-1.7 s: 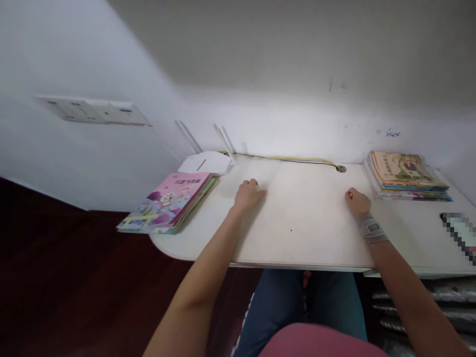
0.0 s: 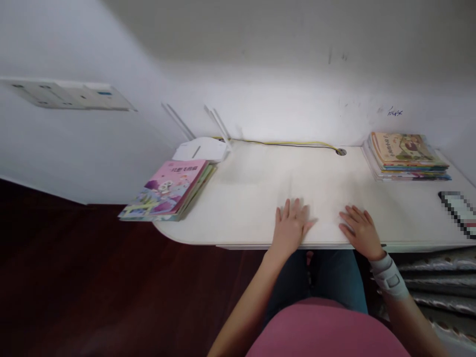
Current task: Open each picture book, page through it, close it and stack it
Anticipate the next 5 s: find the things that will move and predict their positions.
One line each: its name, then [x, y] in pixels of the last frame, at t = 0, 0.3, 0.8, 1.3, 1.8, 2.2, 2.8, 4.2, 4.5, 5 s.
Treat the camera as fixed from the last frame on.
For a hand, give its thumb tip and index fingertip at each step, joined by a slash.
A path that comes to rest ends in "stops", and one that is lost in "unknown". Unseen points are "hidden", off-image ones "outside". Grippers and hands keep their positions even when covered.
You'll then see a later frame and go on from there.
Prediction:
pink picture book: [168, 188] [168, 188] [165, 187] [234, 192] [312, 198] [277, 195] [279, 198] [296, 200] [298, 199] [299, 197]
clear plastic book cover: [301, 193] [292, 194] [290, 198] [290, 198] [290, 198] [290, 198] [290, 198] [341, 200] stops
left hand: [307, 221]/[306, 207] [291, 221]/[286, 207] [207, 187]/[193, 176] unknown

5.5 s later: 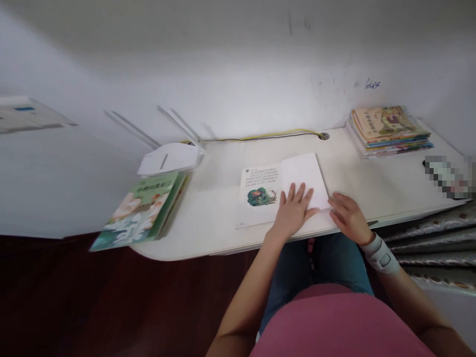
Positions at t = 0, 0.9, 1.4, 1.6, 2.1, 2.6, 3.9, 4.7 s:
pink picture book: [283, 189] [286, 190] [288, 190] [288, 191] [290, 191] [292, 194] [295, 188] [293, 189]
clear plastic book cover: [332, 182] [340, 171] [340, 172] [340, 174] [344, 176] [348, 180] [341, 178] [324, 179]
right hand: [333, 212]/[328, 202] [341, 206]/[338, 196] [341, 207]/[339, 197] [341, 207]/[340, 196] [343, 208]/[342, 195] [340, 208]/[344, 190] [341, 208]/[343, 195] [331, 214]/[329, 203]

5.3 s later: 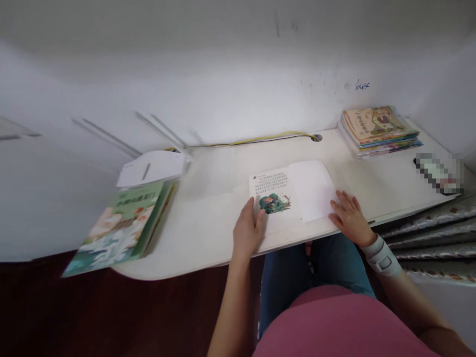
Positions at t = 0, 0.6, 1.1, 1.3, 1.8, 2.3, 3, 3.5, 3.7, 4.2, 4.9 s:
pink picture book: [293, 193] [293, 195] [295, 193] [297, 192] [298, 193] [302, 191] [305, 191] [307, 191] stops
clear plastic book cover: [328, 187] [306, 192] [306, 192] [304, 191] [303, 191] [304, 191] [302, 192] [304, 192] [303, 191] [298, 195] [275, 205]
left hand: [262, 211]/[254, 199] [266, 214]/[252, 198] [267, 214]/[256, 200] [267, 214]/[256, 200] [265, 214]/[257, 201] [267, 214]/[261, 203] [271, 215]/[264, 204] [274, 217]/[265, 204] [274, 218]/[266, 203] [264, 212]/[258, 202] [269, 196]/[270, 205]
right hand: [331, 215]/[329, 203] [304, 224]/[305, 206] [305, 222]/[306, 206] [308, 221]/[309, 205] [309, 221]/[310, 206] [313, 218]/[315, 203] [317, 218]/[318, 204] [318, 218]/[320, 203] [319, 217]/[320, 204] [313, 218]/[313, 207] [288, 227]/[299, 191]

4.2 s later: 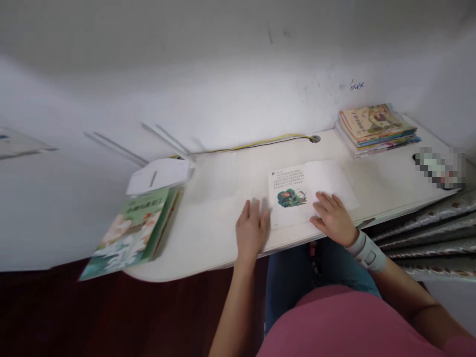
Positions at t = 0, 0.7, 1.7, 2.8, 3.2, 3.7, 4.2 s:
pink picture book: [309, 192] [308, 190] [322, 186] [309, 188] [307, 192] [308, 190] [311, 189]
clear plastic book cover: [297, 195] [273, 206] [277, 201] [263, 198] [261, 201] [261, 199] [262, 197]
left hand: [265, 214]/[259, 203] [267, 197]/[269, 205] [318, 214]/[307, 197] [277, 211]/[266, 197] [278, 212]/[267, 199] [280, 213]/[267, 199] [283, 213]/[265, 199]
right hand: [312, 217]/[312, 207] [288, 227]/[297, 191] [350, 199]/[347, 191] [290, 222]/[286, 205] [291, 206]/[288, 195] [291, 202]/[290, 189] [288, 178]/[285, 165]

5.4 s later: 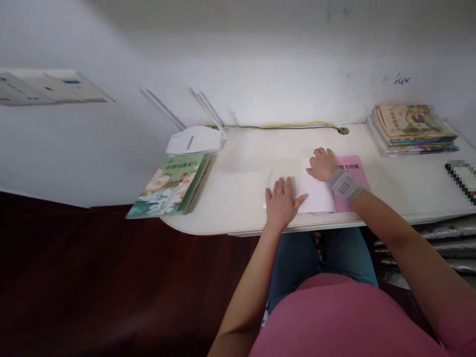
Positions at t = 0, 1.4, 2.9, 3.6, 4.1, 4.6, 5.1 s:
left hand: [304, 196]/[288, 178] [305, 196]/[289, 178] [295, 198]/[284, 179] [296, 198]/[284, 181] [296, 199]/[284, 181] [295, 198]/[284, 181] [280, 194]/[267, 182]
right hand: [307, 167]/[311, 163] [308, 171]/[312, 165] [315, 202]/[315, 181] [319, 189]/[322, 170] [310, 199]/[318, 174] [304, 198]/[314, 175] [302, 200]/[312, 177]

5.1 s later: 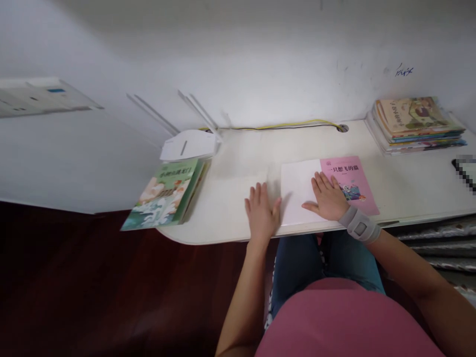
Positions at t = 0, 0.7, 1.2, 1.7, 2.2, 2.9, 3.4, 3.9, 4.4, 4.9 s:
pink picture book: [325, 188] [325, 189] [332, 184] [332, 190] [332, 185] [327, 174] [327, 175] [328, 174] [327, 176] [324, 176]
clear plastic book cover: [283, 191] [294, 218] [332, 184] [333, 184] [333, 180] [327, 169] [327, 172] [328, 174] [327, 176] [324, 176]
left hand: [278, 199]/[265, 186] [275, 204]/[280, 208] [349, 189]/[336, 167] [316, 165]/[307, 164] [315, 153]/[311, 156] [301, 153]/[299, 150] [333, 165]/[323, 155] [330, 172]/[324, 155] [325, 166]/[318, 155] [305, 165]/[294, 154]
right hand: [301, 204]/[311, 179] [323, 221]/[316, 199] [374, 185]/[368, 176] [362, 173]/[365, 162] [364, 169]/[361, 166] [349, 153]/[344, 149] [350, 150]/[347, 145] [314, 164]/[310, 160] [327, 169]/[329, 156] [342, 166]/[338, 158]

